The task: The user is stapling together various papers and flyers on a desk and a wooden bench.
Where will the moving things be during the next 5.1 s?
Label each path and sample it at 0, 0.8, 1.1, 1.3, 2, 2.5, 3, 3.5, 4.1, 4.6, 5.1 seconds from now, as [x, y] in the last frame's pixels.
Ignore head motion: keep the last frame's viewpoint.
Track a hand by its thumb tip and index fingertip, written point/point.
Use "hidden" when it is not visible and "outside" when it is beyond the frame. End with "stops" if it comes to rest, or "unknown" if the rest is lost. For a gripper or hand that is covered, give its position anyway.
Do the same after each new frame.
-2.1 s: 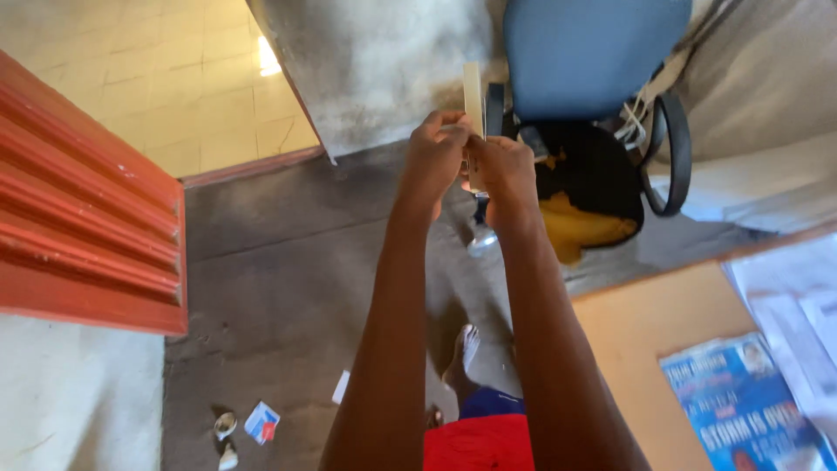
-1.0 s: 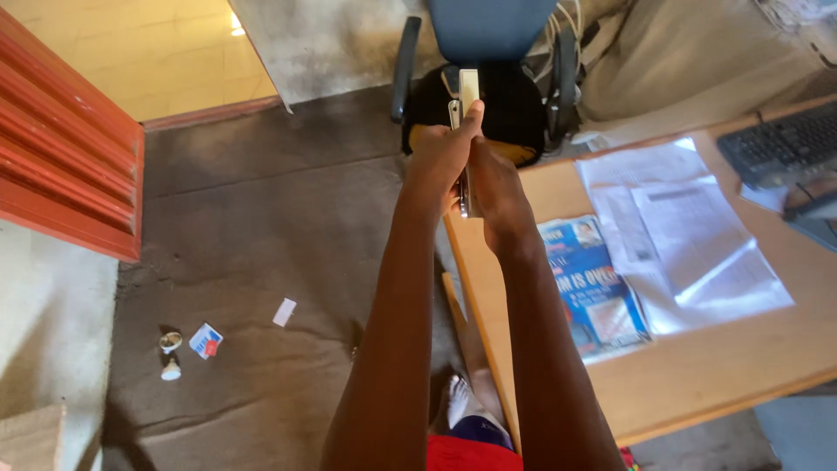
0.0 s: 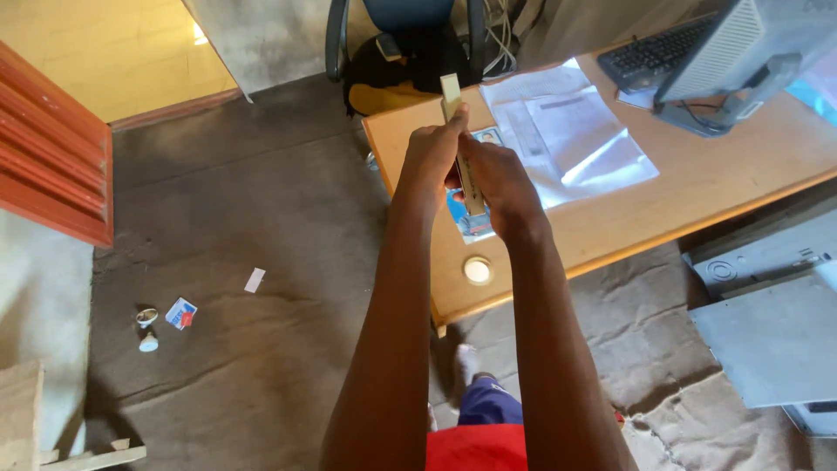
cream and metal stapler: [462, 144] [718, 168] [762, 164] [751, 138] [688, 36] [676, 43] [626, 72] [590, 112] [571, 142] [600, 137] [600, 137]
left hand: [462, 106]/[466, 143] [634, 131]/[622, 148] [658, 133]/[638, 154] [658, 103]/[644, 135] [621, 43]/[616, 73] [620, 50]/[613, 76] [577, 94]/[542, 94] [555, 155]/[549, 130] [534, 178]/[533, 163] [549, 147]/[539, 130] [578, 82]/[573, 99]
right hand: [462, 130]/[452, 169] [663, 150]/[638, 155] [692, 143]/[674, 154] [685, 116]/[679, 142] [642, 49]/[635, 72] [608, 88]/[627, 81] [583, 117]/[603, 87] [564, 147]/[558, 120] [565, 162]/[551, 141] [560, 141]/[549, 123] [594, 75]/[582, 85]

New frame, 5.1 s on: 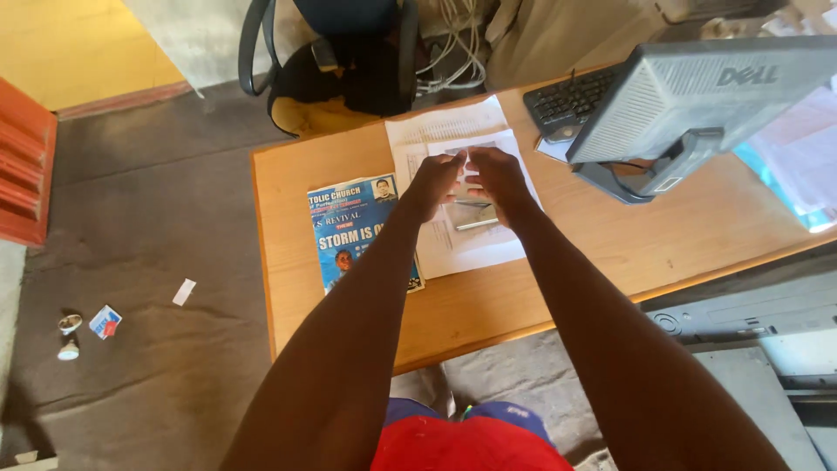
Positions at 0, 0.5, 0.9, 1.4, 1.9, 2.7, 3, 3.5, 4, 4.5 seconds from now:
left hand: [462, 152]/[465, 165] [421, 160]/[446, 183] [276, 174]/[303, 187] [161, 134]/[192, 148] [158, 89]/[190, 104] [164, 17]/[189, 35] outside/[213, 12] outside outside/[271, 3] [303, 24]/[302, 41]
right hand: [471, 150]/[465, 156] [420, 159]/[415, 180] [290, 170]/[300, 187] [169, 135]/[189, 148] [142, 84]/[161, 104] [144, 3]/[156, 23] outside outside outside [324, 18]/[331, 29]

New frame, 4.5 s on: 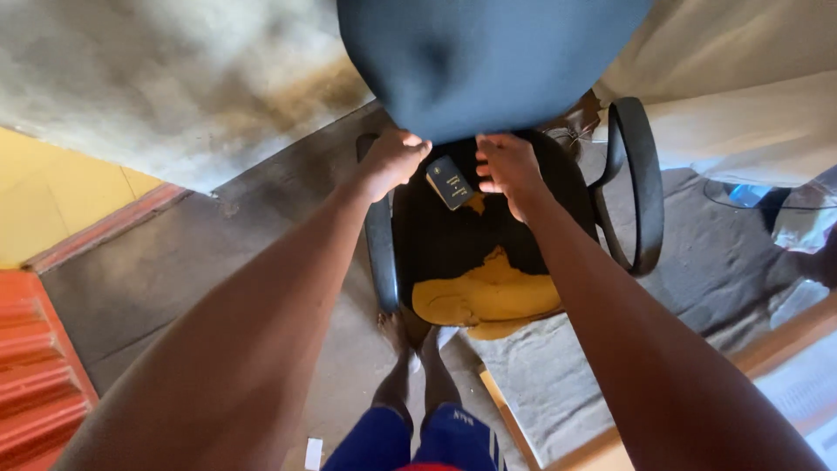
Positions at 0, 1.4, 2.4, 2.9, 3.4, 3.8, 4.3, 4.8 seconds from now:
small dark blue New Testament book: [450, 182] [459, 181] [460, 174] [463, 152] [411, 154] [333, 172] [295, 224] [364, 290]
left hand: [431, 143]/[423, 162] [450, 183]/[438, 172] [453, 174]/[451, 176] [470, 141]/[447, 149] [417, 138]/[413, 143] [327, 160]/[326, 161] [275, 242]/[234, 236] [277, 299]/[289, 281]
right hand: [480, 137]/[477, 142] [480, 165]/[488, 169] [465, 176]/[470, 171] [463, 160]/[474, 144] [414, 190]/[419, 135] [346, 193]/[389, 142] [335, 204]/[380, 170] [414, 285]/[434, 219]

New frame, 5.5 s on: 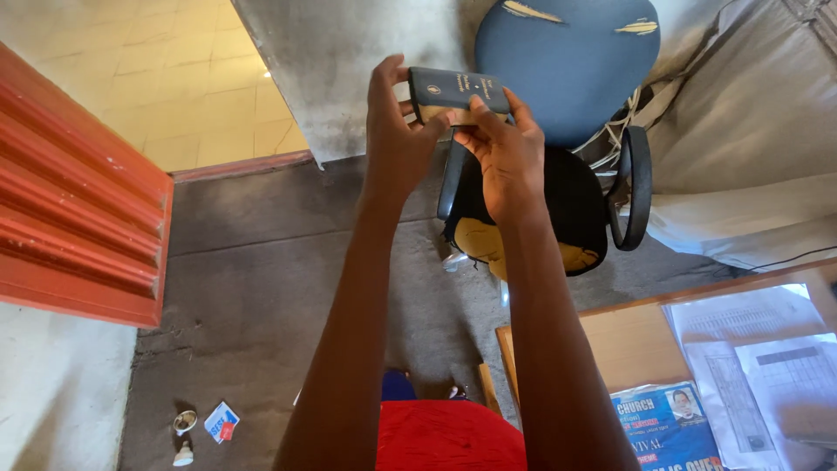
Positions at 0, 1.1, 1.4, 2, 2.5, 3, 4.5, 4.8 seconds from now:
small dark blue New Testament book: [459, 97] [438, 108] [437, 145] [524, 311] outside outside outside outside
left hand: [450, 112]/[402, 56] [427, 123]/[413, 117] [429, 151]/[419, 155] [511, 332]/[484, 286] outside/[711, 466] outside outside outside
right hand: [481, 100]/[489, 84] [451, 113]/[433, 109] [461, 143]/[432, 128] [539, 287]/[508, 289] outside outside outside outside

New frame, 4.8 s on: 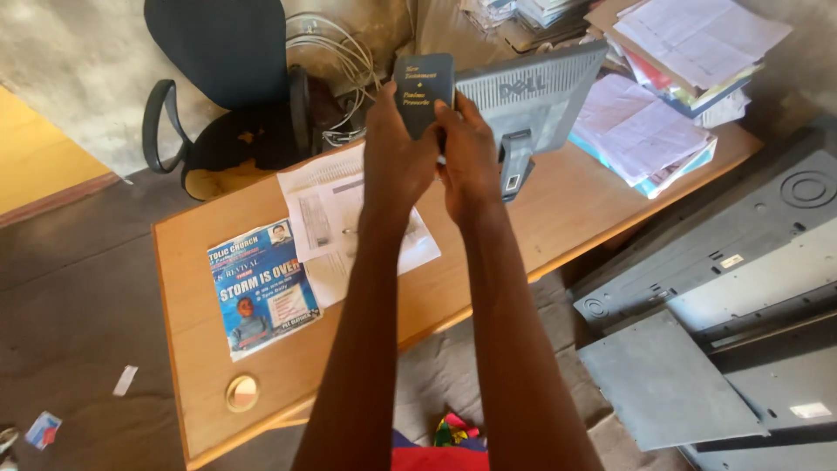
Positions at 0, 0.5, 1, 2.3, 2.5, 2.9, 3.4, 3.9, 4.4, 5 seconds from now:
small dark blue New Testament book: [425, 99] [742, 38] outside outside outside outside outside [822, 5] stops
left hand: [435, 125]/[397, 82] [559, 102]/[526, 52] [640, 61]/[627, 19] [659, 28]/[657, 37] [667, 31]/[665, 41] [644, 61]/[636, 64] [630, 88]/[628, 94] [577, 87]/[581, 82] [570, 26]/[567, 37] [510, 32]/[506, 53]
right hand: [438, 106]/[431, 98] [571, 75]/[563, 65] [658, 42]/[648, 38] [661, 58]/[685, 17] [664, 56]/[694, 14] [668, 60]/[683, 30] [645, 79]/[659, 39] [631, 59]/[649, 26] [603, 4]/[586, 9] [525, 25]/[499, 38]

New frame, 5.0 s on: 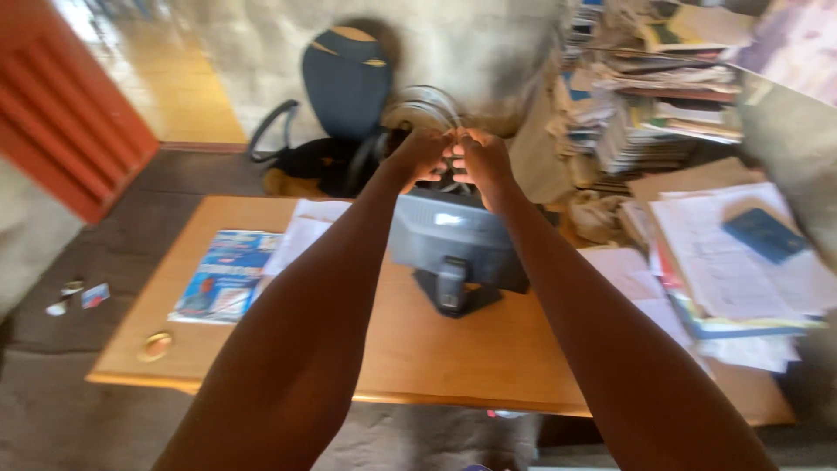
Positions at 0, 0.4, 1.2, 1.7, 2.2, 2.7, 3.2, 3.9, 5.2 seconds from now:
left hand: [453, 133]/[454, 149] [376, 134]/[386, 151] [231, 182]/[247, 188] [164, 177]/[186, 185] [123, 169]/[150, 179] [14, 196]/[46, 198] outside outside [12, 161]/[18, 160]
right hand: [462, 132]/[452, 135] [385, 136]/[383, 140] [238, 184]/[241, 191] [171, 177]/[179, 186] [124, 165]/[129, 181] [24, 192]/[37, 200] outside [4, 159]/[19, 164] [3, 148]/[17, 160]

